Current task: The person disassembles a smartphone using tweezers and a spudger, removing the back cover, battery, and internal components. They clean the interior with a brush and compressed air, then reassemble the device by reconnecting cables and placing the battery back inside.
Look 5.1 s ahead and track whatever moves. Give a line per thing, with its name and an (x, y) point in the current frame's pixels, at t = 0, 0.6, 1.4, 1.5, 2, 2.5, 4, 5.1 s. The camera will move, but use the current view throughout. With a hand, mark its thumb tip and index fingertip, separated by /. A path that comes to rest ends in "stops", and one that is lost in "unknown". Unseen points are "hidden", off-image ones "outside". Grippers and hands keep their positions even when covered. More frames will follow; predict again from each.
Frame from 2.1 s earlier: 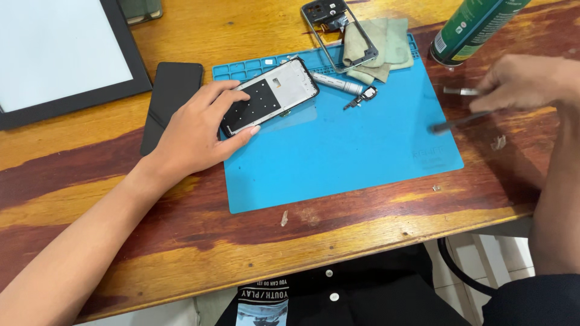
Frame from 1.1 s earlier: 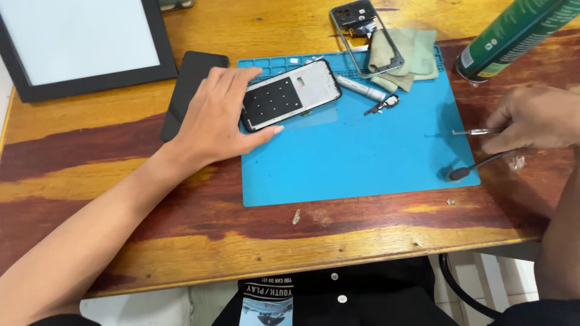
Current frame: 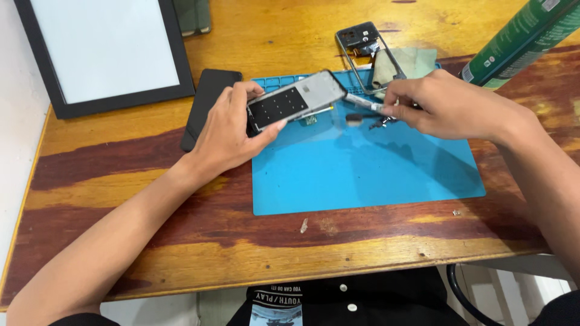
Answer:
opened smartphone chassis: (295, 102) (298, 111) (298, 100) (299, 99) (299, 107) (306, 115) (285, 138) (286, 140)
white phone battery with yellow edges: hidden hidden (306, 107) (307, 107) (307, 112) (313, 116) (288, 148) (288, 151)
black cleaning brush: (401, 114) (376, 127) (379, 118) stops
slim metal pry tool: (408, 108) (349, 98) (379, 80) (377, 81) (348, 102) (360, 108) (353, 73) (339, 58)
left hand: (281, 125)/(258, 90) (284, 139)/(265, 93) (280, 124)/(260, 76) (283, 126)/(262, 78) (284, 122)/(274, 93) (288, 127)/(279, 107) (288, 129)/(287, 112) (292, 134)/(291, 110)
right hand: (389, 111)/(391, 108) (332, 125)/(305, 81) (333, 97)/(320, 93) (332, 96)/(323, 94) (328, 145)/(320, 75) (336, 160)/(329, 81) (336, 83)/(322, 90) (325, 75)/(315, 87)

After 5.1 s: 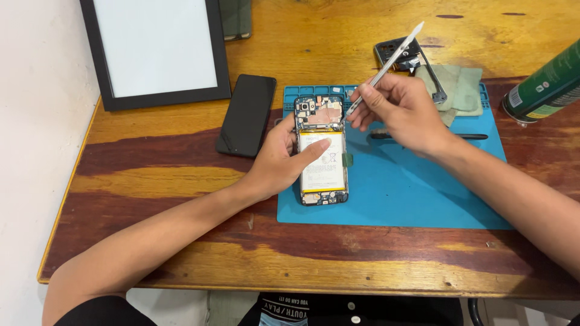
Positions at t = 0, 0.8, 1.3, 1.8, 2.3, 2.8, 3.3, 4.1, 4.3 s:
opened smartphone chassis: (321, 150) (322, 150) (321, 150) (317, 135) (319, 133) (318, 135) (274, 152) (378, 147) (383, 148)
white phone battery with yellow edges: (322, 161) (323, 163) (322, 163) (323, 145) (325, 139) (378, 85) (350, 117) stops
slim metal pry tool: (382, 72) (381, 84) (379, 81) (348, 111) (347, 117) (395, 55) (362, 115) (420, 105) (427, 106)
left hand: (327, 145)/(328, 121) (327, 147)/(327, 124) (325, 148)/(326, 125) (296, 114)/(308, 114) (291, 114)/(306, 105) (306, 122)/(311, 110) (254, 107)/(287, 123) (339, 193)/(331, 119) (339, 194)/(333, 132)
right hand: (365, 88)/(354, 99) (355, 104)/(344, 108) (355, 98)/(345, 105) (338, 137)/(358, 125) (332, 164)/(353, 133) (387, 87)/(404, 76) (345, 141)/(367, 118) (436, 173)/(434, 109) (438, 175)/(436, 109)

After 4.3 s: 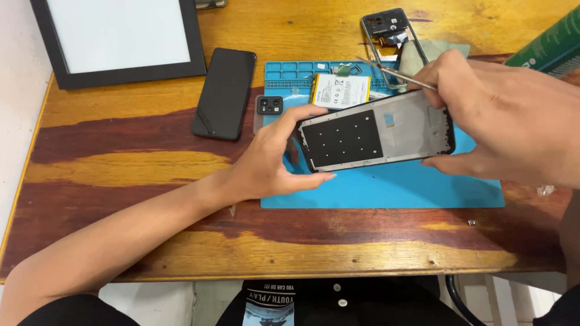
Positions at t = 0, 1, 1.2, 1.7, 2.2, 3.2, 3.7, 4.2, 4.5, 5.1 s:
opened smartphone chassis: (376, 131) (355, 140) (354, 141) (362, 136) (405, 120) (366, 146) (343, 145) (333, 153) stops
slim metal pry tool: (424, 85) hidden hidden hidden hidden (426, 57) (394, 65) (375, 131) (381, 134) (382, 130)
left hand: (328, 180)/(323, 113) (319, 172)/(326, 117) (319, 173)/(326, 117) (316, 176)/(324, 113) (328, 204)/(314, 125) (335, 214)/(302, 135) (323, 184)/(321, 116) (303, 180)/(301, 129) (305, 185)/(303, 129) (306, 184)/(305, 129)
right hand: (431, 160)/(433, 88) (434, 146)/(432, 91) (430, 144)/(428, 94) (424, 125)/(420, 91) (443, 77)/(459, 73) (402, 91)/(406, 103) (401, 82)/(388, 108) (361, 148)/(351, 146) (364, 153)/(357, 154) (363, 153)/(354, 154)

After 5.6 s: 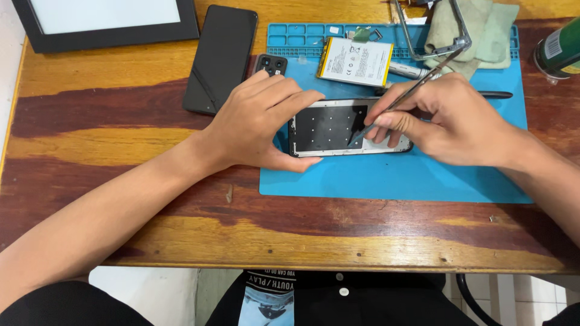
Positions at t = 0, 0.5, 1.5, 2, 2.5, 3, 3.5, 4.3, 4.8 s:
opened smartphone chassis: (351, 128) (351, 128) (353, 131) (359, 131) (365, 127) (376, 108) stops
slim metal pry tool: (405, 96) (403, 95) (407, 102) (384, 148) (387, 138) (375, 138) (370, 142) (366, 141) (370, 144)
left hand: (314, 160)/(318, 98) (313, 160)/(316, 98) (321, 172)/(320, 98) (317, 162)/(325, 97) (324, 160)/(332, 85) (326, 127)/(330, 59) (323, 118)/(332, 55) (322, 120)/(328, 56) (325, 119)/(326, 98)
right hand: (376, 122)/(369, 126) (374, 122)/(367, 126) (382, 120)/(373, 125) (367, 154)/(362, 136) (372, 156)/(367, 134) (359, 132)/(349, 114) (365, 137)/(346, 116) stops

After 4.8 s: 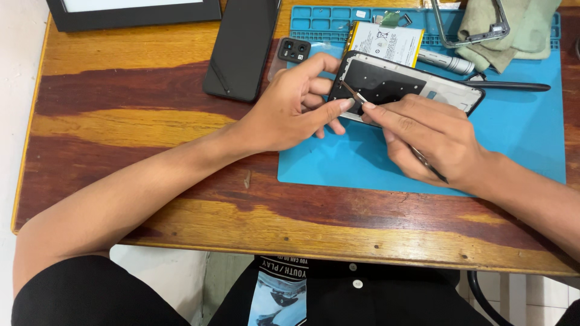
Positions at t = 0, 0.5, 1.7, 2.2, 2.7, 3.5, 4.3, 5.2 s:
opened smartphone chassis: (405, 95) (407, 92) (406, 85) (401, 95) (402, 117) (395, 128) stops
slim metal pry tool: (395, 132) (402, 128) (402, 125) (441, 74) (391, 126) (418, 114) (404, 162) (383, 170)
left hand: (347, 105)/(350, 82) (346, 102)/(339, 87) (347, 101)/(339, 78) (333, 99)/(333, 89) (337, 145)/(352, 61) (331, 149)/(346, 101) (333, 149)/(338, 116) (333, 149)/(337, 115)
right hand: (390, 126)/(369, 102) (394, 117)/(376, 99) (388, 143)/(379, 101) (406, 108)/(413, 93) (385, 138)/(403, 142) (404, 110)/(400, 91) (372, 162)/(370, 140) (369, 172)/(360, 148)

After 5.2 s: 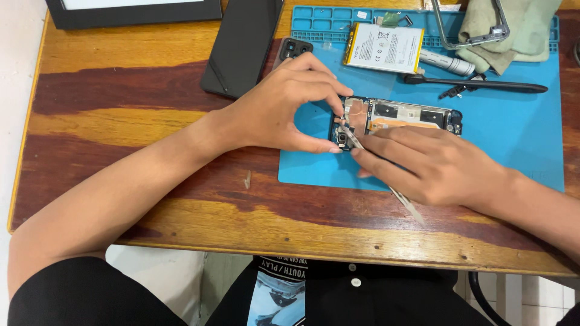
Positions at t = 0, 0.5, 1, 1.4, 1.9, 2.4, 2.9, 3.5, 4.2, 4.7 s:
slim metal pry tool: (381, 172) (407, 152) (391, 174) (380, 180) (374, 185) (378, 182) (379, 186) (410, 191) (427, 173) (428, 166)
tiny phone camera module: hidden hidden hidden hidden (340, 123) (341, 123) (344, 121) (351, 106) (376, 145) (376, 148)
left hand: (330, 150)/(335, 116) (331, 152)/(335, 117) (330, 152)/(335, 118) (330, 152)/(334, 118) (329, 151)/(334, 120) (335, 130)/(336, 117) (338, 130)/(341, 113) (345, 108)/(346, 101) (362, 145)/(372, 151) (362, 158)/(370, 148)
right hand: (367, 174)/(358, 150) (372, 156)/(372, 136) (366, 175)/(362, 150) (357, 176)/(356, 154) (358, 177)/(356, 155) (361, 176)/(360, 149) (360, 176)/(359, 155) (379, 164)/(394, 150) (376, 150)/(391, 138) (377, 146)/(392, 134)

